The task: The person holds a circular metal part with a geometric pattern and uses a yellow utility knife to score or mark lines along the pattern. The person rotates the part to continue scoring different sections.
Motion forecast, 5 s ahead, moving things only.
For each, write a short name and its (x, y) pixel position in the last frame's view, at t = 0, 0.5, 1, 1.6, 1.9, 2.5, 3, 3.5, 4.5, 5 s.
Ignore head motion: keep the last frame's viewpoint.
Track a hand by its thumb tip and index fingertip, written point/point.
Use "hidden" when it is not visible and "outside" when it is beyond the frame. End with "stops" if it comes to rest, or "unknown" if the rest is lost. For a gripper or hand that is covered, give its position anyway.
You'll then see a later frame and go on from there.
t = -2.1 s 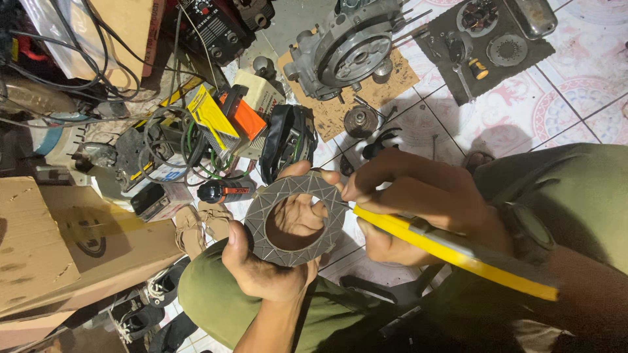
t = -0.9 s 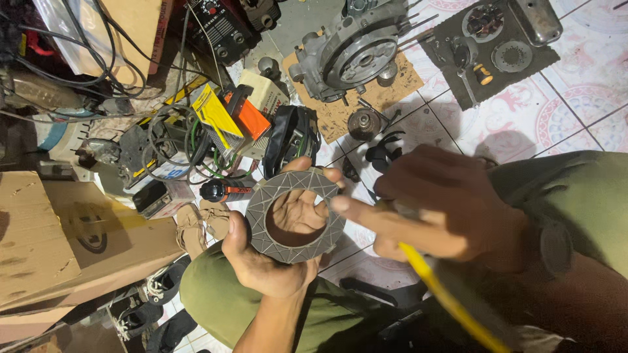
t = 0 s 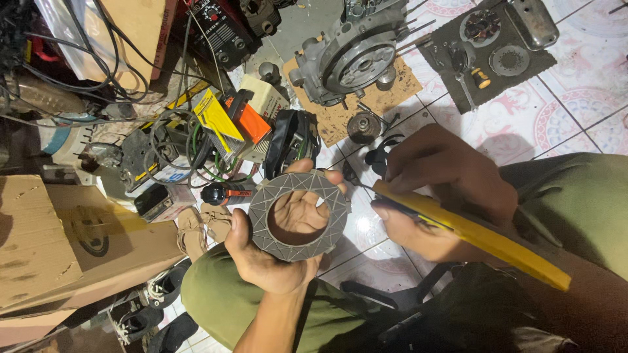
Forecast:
gray ring-shaped clutch plate with zigzag grooves: (298, 216) (301, 217) (303, 216) (318, 212) (321, 213) (323, 213) (321, 214) stops
yellow and gray handled cutting tool: (469, 233) (456, 230) (451, 241) (450, 240) (434, 249) (422, 247) (418, 255) (416, 254) (409, 255) (425, 259)
left hand: (237, 221)/(308, 170) (240, 222)/(310, 170) (245, 221)/(313, 167) (264, 226)/(312, 168) (256, 213)/(311, 164) (269, 213)/(330, 162) (268, 216)/(327, 165) (268, 217)/(327, 165) (267, 221)/(325, 167) (266, 224)/(328, 172)
right hand: (371, 206)/(397, 186) (365, 210)/(377, 194) (366, 222)/(377, 198) (365, 213)/(374, 185) (360, 218)/(363, 195) (358, 222)/(366, 194) (378, 214)/(367, 193) (376, 219)/(366, 198) (363, 222)/(358, 198) (379, 212)/(371, 194)

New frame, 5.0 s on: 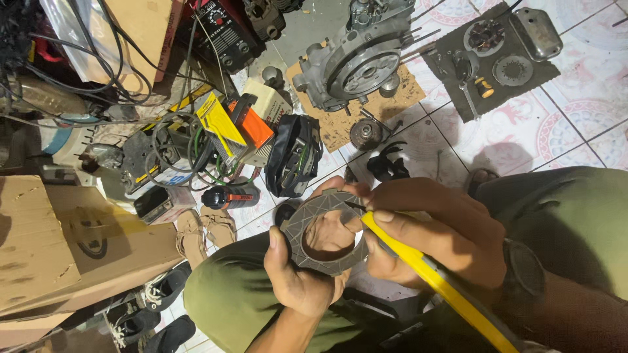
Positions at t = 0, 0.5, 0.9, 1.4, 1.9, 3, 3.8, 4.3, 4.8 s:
yellow and gray handled cutting tool: (436, 280) (429, 282) (420, 282) (417, 288) (417, 288) (421, 286) (439, 285) (461, 282) (455, 268)
right hand: (388, 230)/(381, 211) (379, 227)/(370, 211) (380, 224)/(367, 219) (369, 239)/(367, 219) (362, 243)/(373, 225) (381, 231)/(369, 217) (371, 236)/(379, 220) (389, 248)/(394, 219) (375, 234)/(391, 218)

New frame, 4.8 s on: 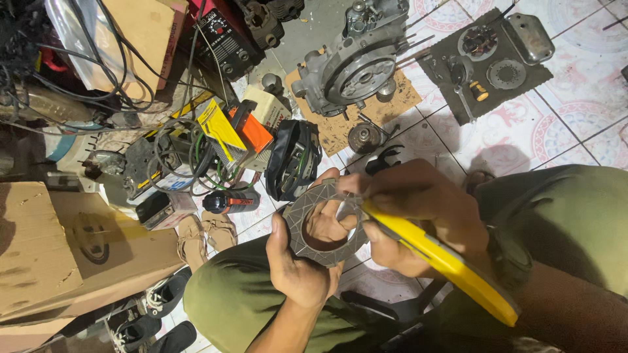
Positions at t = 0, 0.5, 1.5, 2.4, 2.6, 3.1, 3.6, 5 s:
yellow and gray handled cutting tool: (442, 256) (458, 249) (427, 259) (416, 270) (418, 271) (421, 274) (419, 275) (431, 270)
left hand: (276, 224)/(329, 180) (275, 223)/(339, 182) (278, 227)/(337, 196) (279, 229)/(331, 189) (279, 230)/(329, 189) (281, 231)/(338, 188) (278, 233)/(337, 187) (279, 230)/(322, 195)
right hand: (367, 227)/(381, 210) (373, 220)/(390, 201) (363, 236)/(369, 199) (368, 214)/(357, 200) (353, 224)/(364, 216) (372, 216)/(356, 205) (372, 216)/(360, 202) (376, 212)/(355, 203)

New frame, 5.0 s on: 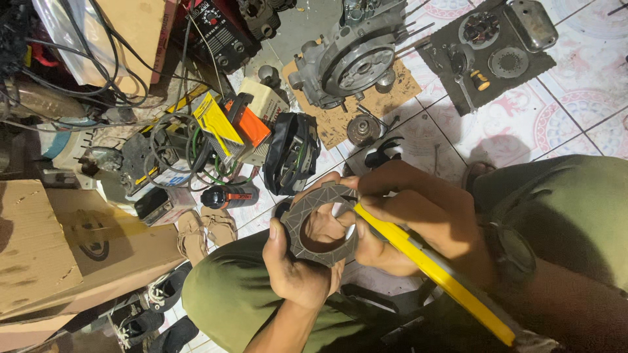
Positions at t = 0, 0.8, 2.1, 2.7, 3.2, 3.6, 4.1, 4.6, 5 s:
yellow and gray handled cutting tool: (430, 269) (431, 267) (439, 268) (437, 259) (436, 259) (442, 258) (442, 262) (408, 299) (423, 295)
left hand: (273, 229)/(318, 192) (276, 228)/(333, 181) (276, 228)/(335, 181) (272, 227)/(332, 180) (273, 227)/(333, 180) (274, 226)/(334, 181) (275, 223)/(334, 179) (265, 220)/(323, 174) (263, 220)/(321, 174)
right hand: (373, 209)/(351, 199) (362, 220)/(359, 216) (360, 222)/(370, 212) (355, 223)/(371, 208) (357, 220)/(374, 211) (364, 213)/(376, 207) (360, 216)/(373, 208) (361, 220)/(362, 208) (366, 240)/(352, 222)

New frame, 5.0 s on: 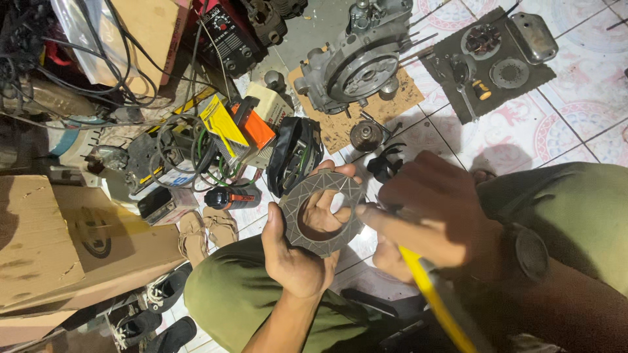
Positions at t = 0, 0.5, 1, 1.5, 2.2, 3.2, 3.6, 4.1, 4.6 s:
gray ring-shaped clutch plate with zigzag grooves: (322, 213) (326, 214) (330, 216) (334, 215) (337, 219) (339, 218) (333, 212) (319, 209) (310, 205)
yellow and gray handled cutting tool: (428, 284) (454, 237) (482, 188) (473, 191) (454, 235) (468, 224) (467, 217) (463, 228) (444, 258)
left hand: (273, 212)/(329, 170) (274, 212)/(335, 173) (278, 208)/(341, 177) (283, 206)/(347, 173) (294, 208)/(354, 173) (292, 215)/(355, 184) (281, 211)/(331, 176) (249, 203)/(327, 159) (255, 214)/(321, 158)
right hand: (373, 233)/(361, 214) (366, 204)/(379, 187) (390, 197)/(386, 170) (414, 187)/(391, 166) (371, 210)/(386, 187) (378, 200)/(391, 177) (371, 202)/(388, 174) (379, 208)/(383, 179) (368, 234)/(369, 208)

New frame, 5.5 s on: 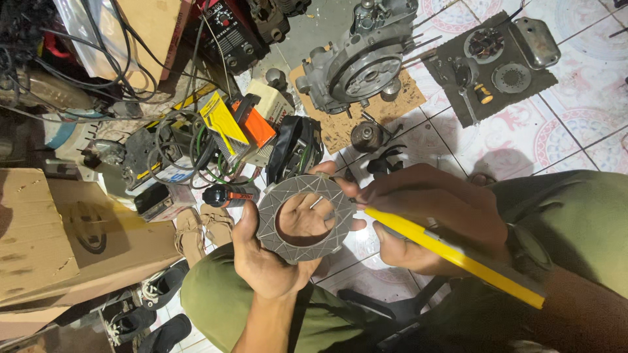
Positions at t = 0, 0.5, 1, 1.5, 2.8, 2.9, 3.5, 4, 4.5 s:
yellow and gray handled cutting tool: (451, 254) (445, 254) (454, 240) (442, 253) (434, 266) (432, 266) (431, 271) (433, 274) (434, 277)
left hand: (250, 209)/(335, 174) (252, 211)/(324, 189) (257, 209)/(329, 170) (259, 209)/(329, 175) (257, 208)/(329, 179) (259, 209)/(329, 176) (262, 217)/(327, 182) (264, 214)/(330, 181) (264, 215)/(330, 187)
right hand: (366, 216)/(374, 207) (365, 225)/(369, 214) (366, 210)/(372, 199) (359, 223)/(367, 210) (374, 222)/(362, 217) (366, 218)/(360, 216) (367, 238)/(361, 209) (366, 238)/(361, 207) (366, 239)/(364, 212)

